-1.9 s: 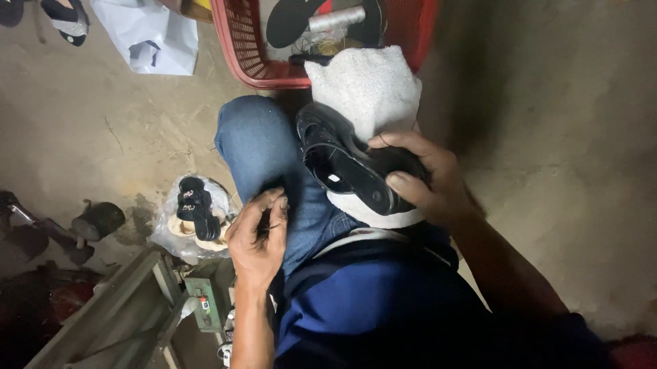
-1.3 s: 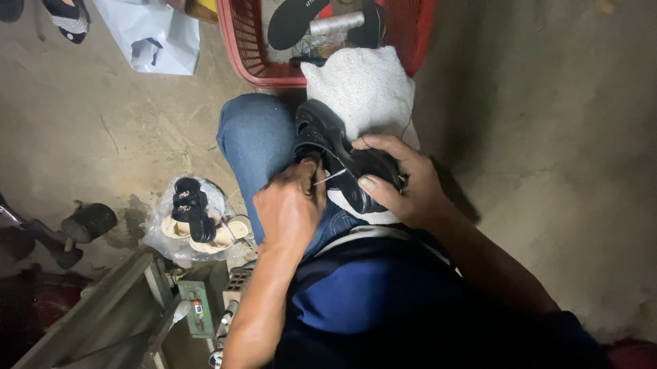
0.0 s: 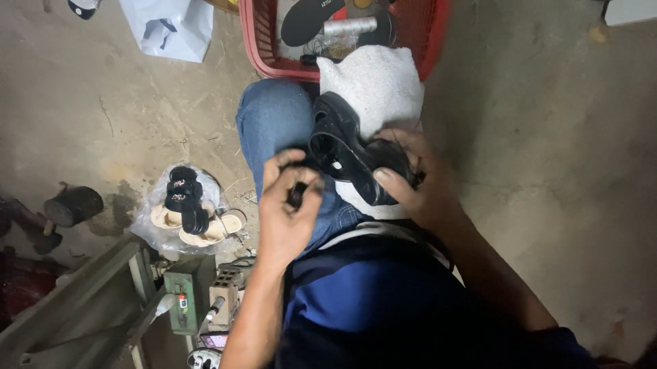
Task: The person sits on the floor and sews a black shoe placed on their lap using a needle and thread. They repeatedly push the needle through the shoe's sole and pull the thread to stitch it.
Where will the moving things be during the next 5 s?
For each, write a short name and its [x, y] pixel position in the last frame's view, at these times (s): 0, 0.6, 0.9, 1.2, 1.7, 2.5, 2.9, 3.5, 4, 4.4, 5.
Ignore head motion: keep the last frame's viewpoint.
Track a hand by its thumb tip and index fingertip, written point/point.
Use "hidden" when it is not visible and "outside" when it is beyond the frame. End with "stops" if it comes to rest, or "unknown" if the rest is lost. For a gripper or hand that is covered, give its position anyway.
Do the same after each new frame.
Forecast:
black sandal: [355, 152] [342, 158] [342, 158] [342, 158] [356, 154] [373, 142] [365, 145] [386, 145] [383, 145] [390, 145] [350, 164]
stitching awl: [298, 192] [251, 211] [296, 178] [313, 190] [334, 204] [238, 209] [268, 225] [378, 178] [375, 170] [370, 168] [314, 172]
black sewing thread: hidden [435, 134] [376, 136] [365, 141] hidden hidden hidden [424, 124] stops
left hand: [315, 181]/[316, 183] [261, 199]/[266, 198] [313, 181]/[313, 171] [317, 171]/[319, 170] [350, 185]/[355, 167] [256, 194]/[241, 181] [278, 236]/[257, 202] [367, 204]/[381, 181] [363, 197]/[380, 173] [355, 197]/[371, 175] [305, 185]/[330, 162]
right hand: [379, 170]/[385, 137] [482, 113]/[484, 106] [387, 139]/[393, 113] [384, 142]/[385, 144] [390, 207]/[379, 159] [433, 190]/[429, 173] [427, 194]/[447, 174] [427, 169]/[440, 141] [433, 173]/[445, 145] [419, 171]/[434, 142] [353, 202]/[374, 196]

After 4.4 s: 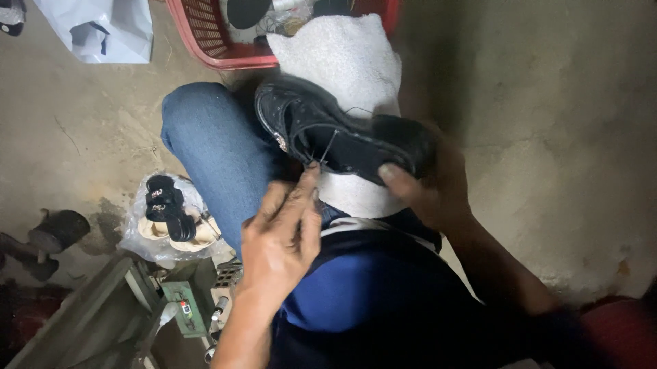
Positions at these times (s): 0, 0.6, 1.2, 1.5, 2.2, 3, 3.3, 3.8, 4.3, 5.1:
black sandal: [341, 133] [305, 159] [287, 146] [256, 182] [263, 172] [260, 178] [260, 176] [263, 179] [266, 179] [256, 173]
stitching awl: [319, 164] [264, 176] [259, 166] [214, 190] [236, 179] [225, 187] [225, 189] [217, 199] [174, 236] [224, 209]
black sewing thread: [358, 110] [358, 110] [358, 110] [361, 113] [367, 121] [365, 132] [363, 123] [374, 131] [232, 197] [256, 176]
left hand: [308, 198]/[321, 173] [259, 190]/[278, 163] [262, 172]/[271, 154] [230, 186]/[219, 183] [242, 180]/[240, 184] [244, 198]/[225, 175] [247, 195]/[225, 178] [252, 200]/[212, 187] [212, 230]/[173, 232] [234, 210]/[234, 223]
right hand: [376, 158]/[392, 122] [315, 199]/[335, 190] [290, 230]/[301, 141] [378, 151]/[373, 122] [307, 168]/[291, 158] [311, 186]/[288, 150] [295, 152]/[245, 141] [294, 182]/[274, 148] [324, 165]/[300, 156] [278, 233]/[279, 140]

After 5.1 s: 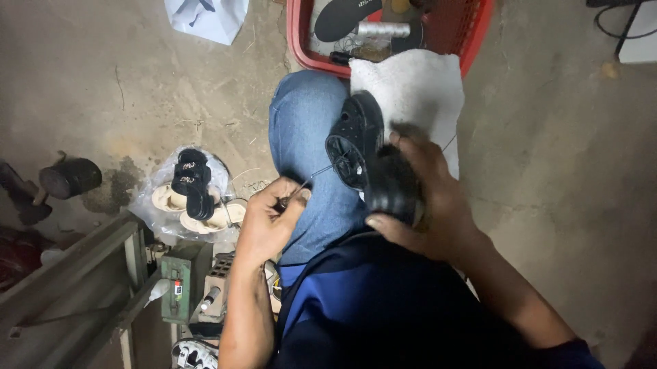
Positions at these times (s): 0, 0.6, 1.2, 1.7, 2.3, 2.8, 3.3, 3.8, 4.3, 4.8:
black sandal: [372, 160] [391, 157] [396, 155] [389, 157] [396, 159] [411, 151] [407, 149] [407, 149] [410, 146] [389, 169]
stitching awl: [298, 191] [310, 199] [336, 173] [342, 211] [391, 239] [420, 224] [299, 187] [419, 176] [414, 168] [371, 180]
black sewing thread: [321, 170] [354, 163] [459, 141] [448, 151] [483, 119] stops
left hand: [305, 194]/[304, 206] [328, 192]/[328, 205] [354, 163]/[360, 158] [365, 206]/[372, 206] [389, 216]/[403, 210] [429, 202]/[432, 205] [315, 195]/[303, 169] [401, 202]/[419, 176] [397, 196]/[415, 171] [352, 204]/[375, 178]
right hand: [366, 221]/[399, 137] [402, 212]/[408, 168] [405, 210]/[412, 168] [475, 170]/[455, 162] [428, 224]/[418, 150] [437, 198]/[440, 156] [459, 171]/[443, 153] [464, 174]/[448, 154] [462, 174]/[446, 153] [398, 225]/[422, 168]

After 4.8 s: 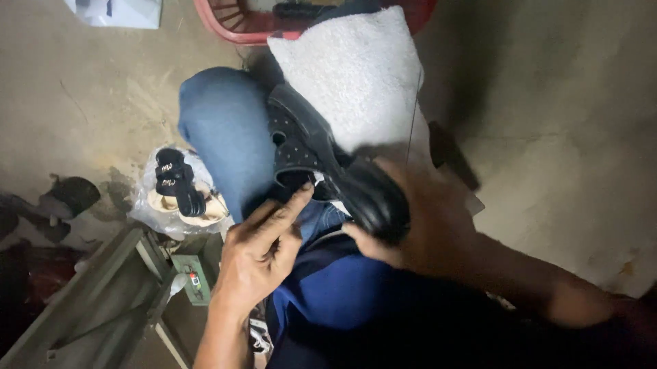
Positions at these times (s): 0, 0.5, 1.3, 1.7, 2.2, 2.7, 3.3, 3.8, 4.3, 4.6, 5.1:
black sandal: [333, 167] [326, 157] [297, 176] [296, 170] [302, 170] [288, 179] [297, 170] [314, 168] [324, 160] [322, 161] [319, 161]
stitching awl: [306, 192] [298, 183] [262, 195] [263, 192] [276, 191] [206, 228] [224, 221] [263, 202] [257, 243] [279, 253] [298, 263]
black sewing thread: [414, 118] [414, 118] [354, 143] [331, 195] [399, 134] [248, 198] [250, 180] [290, 178] [399, 139] [384, 124] hidden
left hand: [289, 222]/[309, 189] [292, 201]/[312, 172] [263, 201]/[267, 190] [263, 196]/[265, 193] [276, 197]/[277, 191] [237, 223]/[218, 224] [241, 212]/[232, 234] [276, 185]/[280, 172] [287, 230]/[297, 233] [310, 246]/[318, 249] [314, 247]/[325, 241]
right hand: [348, 233]/[368, 161] [341, 229]/[367, 160] [399, 131]/[404, 111] [367, 219]/[354, 213] [339, 191]/[315, 167] [327, 184]/[311, 165] [416, 240]/[397, 240] [330, 244]/[325, 164] [344, 251]/[337, 167] [435, 99]/[430, 118] [418, 183]/[399, 155]

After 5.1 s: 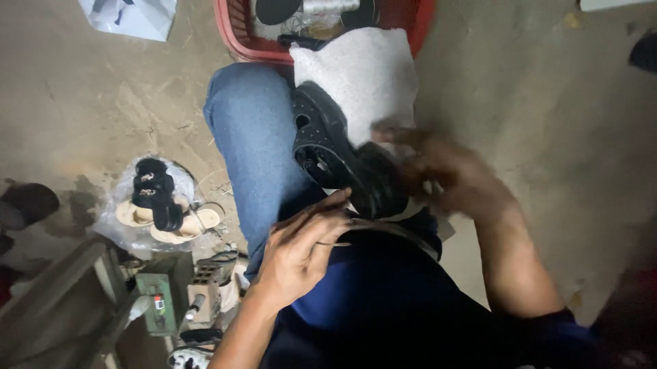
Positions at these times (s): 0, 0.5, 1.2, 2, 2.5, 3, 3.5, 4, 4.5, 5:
black sandal: [343, 152] [354, 148] [358, 142] [363, 146] [344, 165] [345, 153] stops
stitching awl: [322, 243] [361, 226] [317, 200] [379, 173] [337, 185] [336, 176] [336, 177] [332, 178] [322, 188] [325, 178]
left hand: [339, 228]/[348, 223] [361, 206]/[375, 208] [321, 230]/[311, 197] [361, 204]/[375, 178] [319, 215]/[334, 187] [318, 193]/[344, 170] [312, 199]/[344, 168] [309, 200]/[346, 166] [315, 209]/[333, 177] [312, 194]/[342, 165]
right hand: [423, 182]/[406, 158] [389, 210]/[403, 175] [421, 163]/[405, 157] [420, 176]/[411, 150] [363, 231]/[385, 171] [357, 209]/[387, 157] [355, 212]/[389, 158] [355, 204]/[388, 152] stops

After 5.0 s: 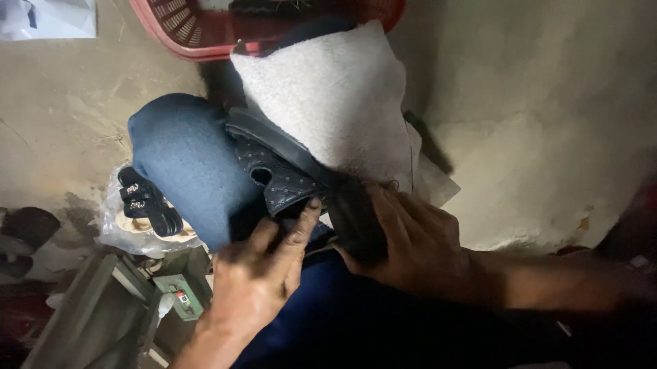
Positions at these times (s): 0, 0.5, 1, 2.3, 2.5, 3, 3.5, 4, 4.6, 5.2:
black sandal: [312, 184] [313, 183] [307, 186] [223, 300] [228, 288] [253, 242] [274, 200] [286, 196] [277, 201] [278, 199]
stitching awl: [298, 220] [306, 209] [309, 206] [207, 316] [211, 301] [232, 262] [253, 223] [266, 220] [249, 231] [185, 271]
black sewing thread: [412, 164] [412, 164] [412, 164] [298, 248] [278, 263] [285, 164] [366, 139] [358, 123] [366, 135] [240, 214]
left hand: [287, 237]/[313, 208] [300, 229]/[320, 203] [302, 218]/[307, 208] [212, 312]/[214, 312] [215, 299]/[221, 300] [237, 264]/[244, 262] [260, 228]/[261, 215] [276, 232]/[270, 212] [268, 239]/[246, 241] [213, 257]/[194, 270]
right hand: [333, 247]/[368, 189] [339, 241]/[368, 186] [327, 253]/[357, 206] outside [308, 334]/[295, 322] [309, 208]/[286, 200] [348, 233]/[330, 235] [325, 198]/[311, 188] [328, 220]/[299, 189] [338, 200]/[318, 203]

